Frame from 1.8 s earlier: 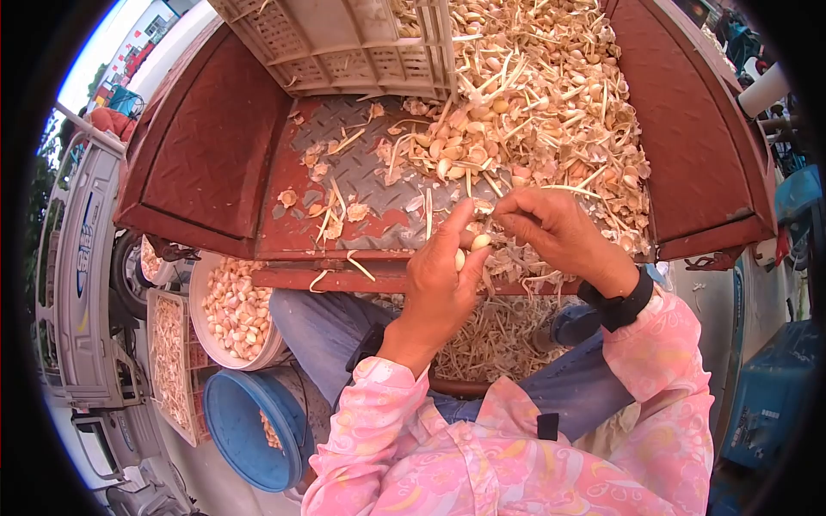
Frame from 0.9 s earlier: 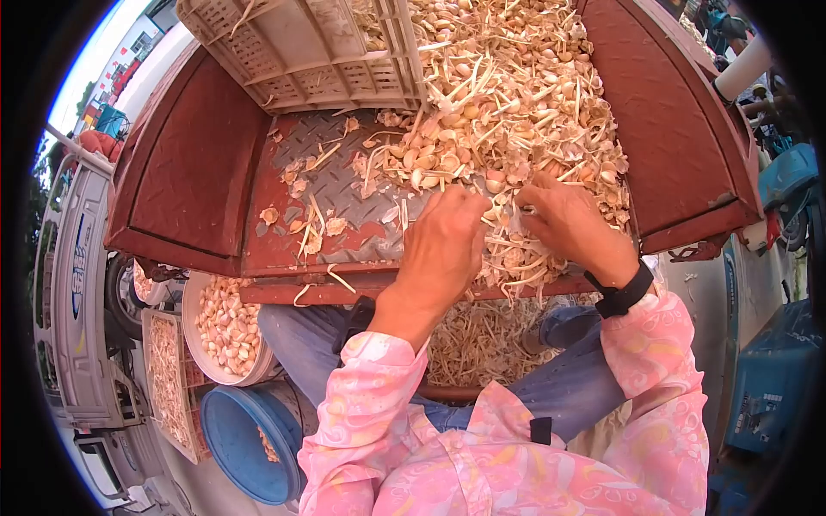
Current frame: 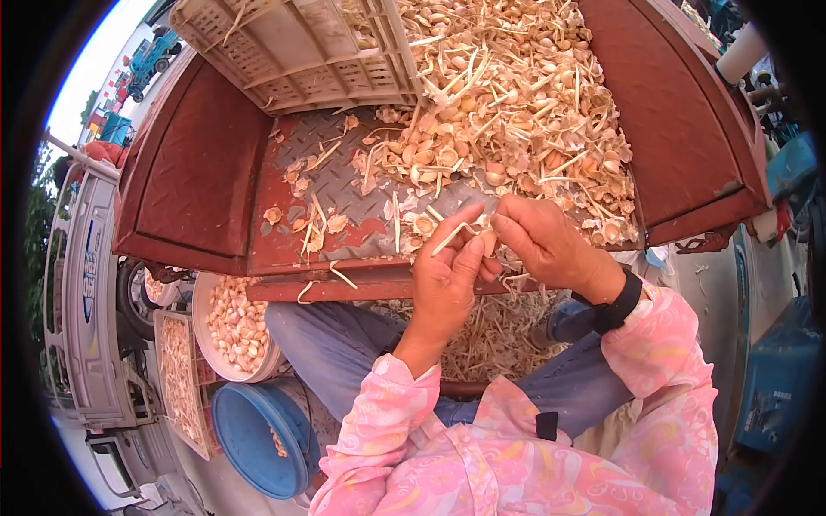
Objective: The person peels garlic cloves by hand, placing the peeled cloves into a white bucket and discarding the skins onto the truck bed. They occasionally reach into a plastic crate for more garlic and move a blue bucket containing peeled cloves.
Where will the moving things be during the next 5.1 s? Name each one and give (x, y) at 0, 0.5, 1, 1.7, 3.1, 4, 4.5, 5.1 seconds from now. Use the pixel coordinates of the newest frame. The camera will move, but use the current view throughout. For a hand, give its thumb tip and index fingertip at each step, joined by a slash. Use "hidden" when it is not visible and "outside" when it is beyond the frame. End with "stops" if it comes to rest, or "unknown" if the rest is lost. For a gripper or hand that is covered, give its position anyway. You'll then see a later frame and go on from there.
garlic clove: hidden hidden hidden (465, 204) (479, 214) (487, 227) (490, 231) hidden
left hand: (482, 239)/(481, 208) (463, 243)/(477, 243) (435, 212)/(424, 191) (461, 212)/(461, 205) (470, 216)/(474, 211) (485, 229)/(483, 226) (488, 235)/(489, 229) (237, 271)/(237, 269)
right hand: (495, 229)/(506, 226) (507, 183)/(502, 177) (490, 200)/(488, 193) (479, 213)/(474, 197) (486, 227)/(488, 211) (503, 235)/(503, 224) (506, 234)/(507, 226) (520, 193)/(524, 189)

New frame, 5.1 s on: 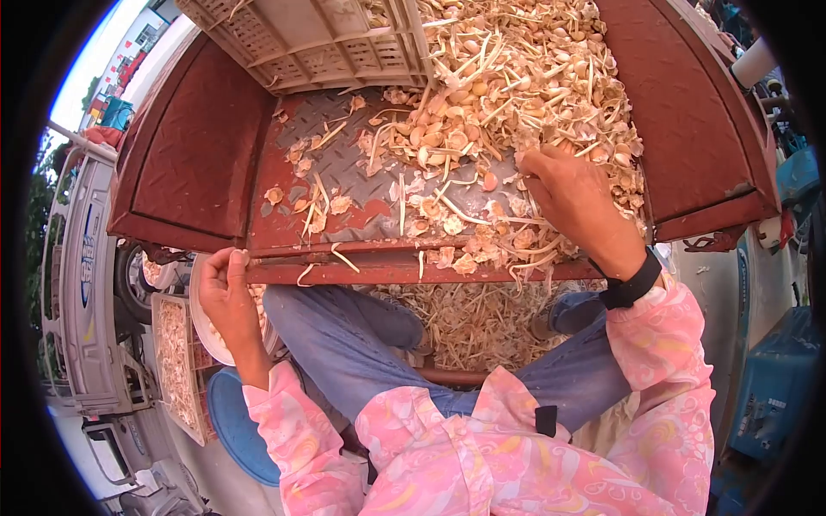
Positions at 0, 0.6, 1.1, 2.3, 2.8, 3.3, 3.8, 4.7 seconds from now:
garlic clove: hidden hidden hidden (414, 172) (419, 190) (366, 226) hidden hidden
garlic clove: hidden hidden hidden hidden hidden hidden (408, 190) (373, 213)
left hand: (235, 252)/(235, 250) (448, 233)/(438, 213) (424, 223)/(432, 213) (413, 177)/(424, 171) (417, 197)/(426, 193) (353, 212)/(365, 210) (409, 194)/(415, 192) (358, 208)/(367, 205)
right hand: (531, 180)/(535, 176) (476, 198)/(484, 201) (497, 169)/(489, 154) (421, 191)/(420, 173) (437, 203)/(443, 194) (391, 130)/(392, 117) (413, 199)/(415, 185) (435, 148)/(427, 139)

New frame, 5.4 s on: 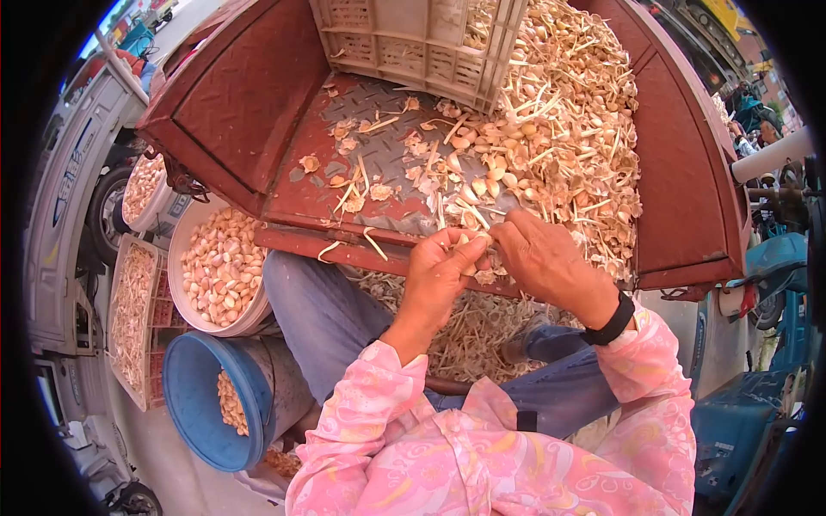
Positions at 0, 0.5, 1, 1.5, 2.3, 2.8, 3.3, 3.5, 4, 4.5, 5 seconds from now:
garlic clove: (483, 239) (473, 295) hidden hidden hidden hidden hidden hidden hidden hidden hidden
pale yellow garlic clove: hidden hidden hidden hidden hidden (459, 204) (441, 218) (255, 343) (202, 468) hidden hidden
left hand: (480, 238)/(482, 239) (464, 299)/(459, 289) (236, 391)/(218, 393) (392, 399)/(387, 345) (459, 206)/(475, 210) (444, 203)/(459, 195) (424, 222)/(442, 210) (234, 348)/(251, 332) (198, 474)/(200, 468) (253, 487)/(256, 485) (207, 317)/(204, 301)
right hand: (504, 257)/(508, 243) (525, 222)/(533, 226) (488, 185)/(490, 172) (512, 163)/(514, 153) (492, 178)/(492, 164) (483, 162)/(477, 146) (489, 184)/(488, 178) (505, 205)/(495, 199) (497, 231)/(488, 227) (505, 223)/(499, 219) (487, 175)/(487, 167)

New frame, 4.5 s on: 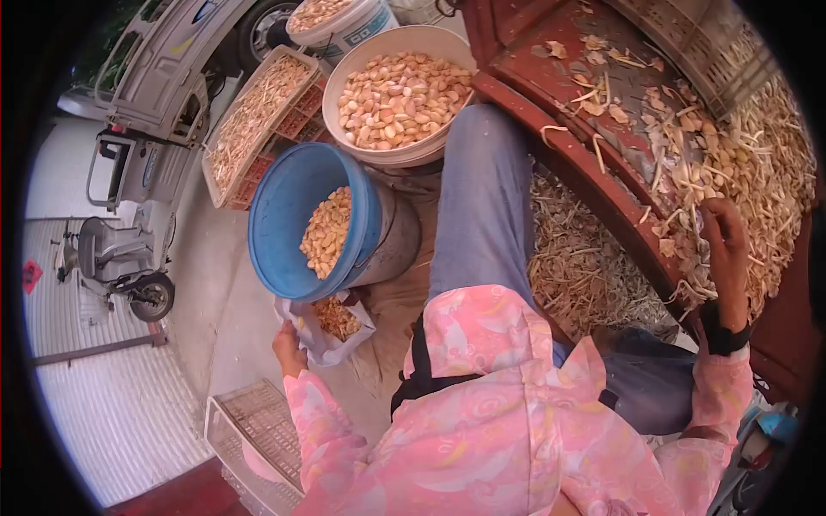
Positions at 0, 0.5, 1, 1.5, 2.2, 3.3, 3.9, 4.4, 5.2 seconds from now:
garlic clove: hidden hidden (705, 180) (671, 157) (682, 173) hidden hidden hidden hidden
garlic clove: hidden hidden hidden hidden hidden (684, 154) (687, 172) (683, 180) (666, 163)
left hand: (289, 325)/(293, 324) (415, 105)/(419, 89) (709, 186)/(705, 189) (664, 146)/(673, 152) (673, 158)/(678, 167) (601, 144)/(585, 98) (686, 187)/(685, 163) (686, 176)/(687, 181) (665, 141)/(677, 154)
right hand: (707, 215)/(703, 208) (705, 167)/(706, 160) (717, 193)/(721, 187) (700, 160)/(703, 158) (694, 184)/(691, 183) (680, 163)/(679, 147) (694, 173)/(690, 165) (699, 190)/(704, 191) (690, 127)/(690, 115)

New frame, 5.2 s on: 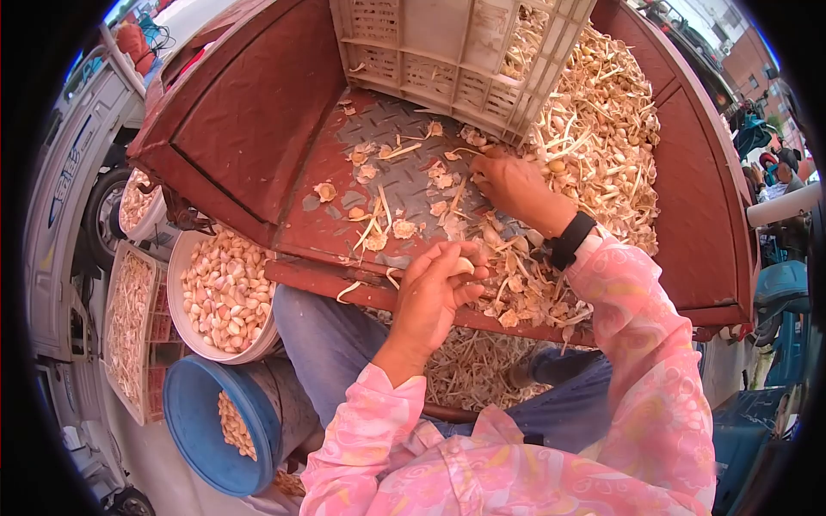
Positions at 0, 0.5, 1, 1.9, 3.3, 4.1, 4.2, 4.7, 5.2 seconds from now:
garlic clove: (461, 266) (471, 256) (466, 250) (457, 237) hidden hidden hidden hidden hidden
left hand: (450, 247)/(471, 245) (463, 217)/(479, 229) (468, 208)/(474, 205) (456, 197)/(462, 222) (347, 271)/(355, 247) (489, 270)/(491, 259) (490, 276)/(495, 266) (450, 242)/(459, 233) (476, 237)/(488, 228)
right hand: (486, 183)/(482, 170) (503, 179)/(505, 166) (517, 207)/(507, 190) (505, 174)/(505, 164) (488, 234)/(487, 224) (506, 275)/(511, 263) (510, 252)/(510, 242) (515, 177)/(513, 167) (489, 235)/(484, 228)

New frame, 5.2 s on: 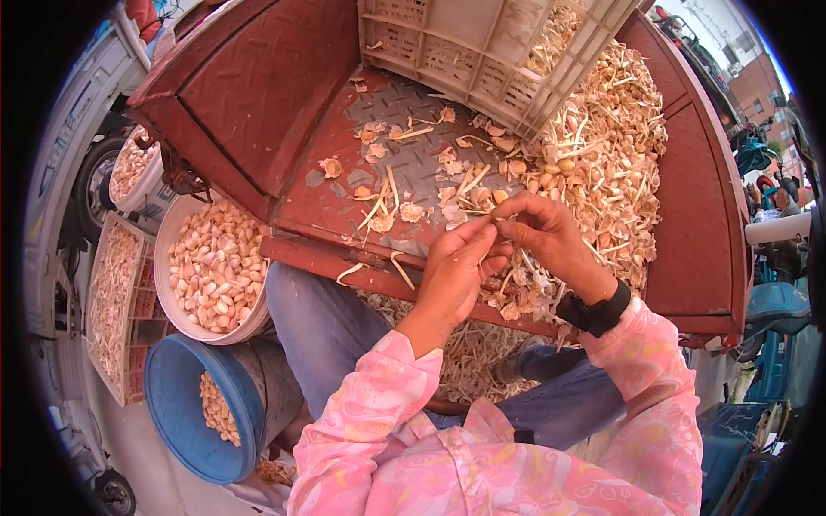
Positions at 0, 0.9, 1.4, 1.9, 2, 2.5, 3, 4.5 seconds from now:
garlic clove: hidden (450, 281) (470, 259) (445, 246) (449, 245) hidden hidden hidden
garlic clove: hidden hidden hidden hidden hidden (474, 224) (508, 270) hidden
left hand: (489, 226)/(499, 218) (460, 252)/(466, 238) (464, 216)/(485, 225) (446, 208)/(467, 212) (450, 207)/(471, 208) (469, 235)/(471, 228) (492, 265)/(504, 260) (213, 259)/(201, 246)
right hand: (502, 225)/(497, 217) (513, 165)/(514, 161) (498, 210)/(493, 193) (500, 170)/(494, 163) (487, 191)/(483, 181) (481, 233)/(471, 203) (521, 272)/(522, 277) (533, 217)/(527, 209)

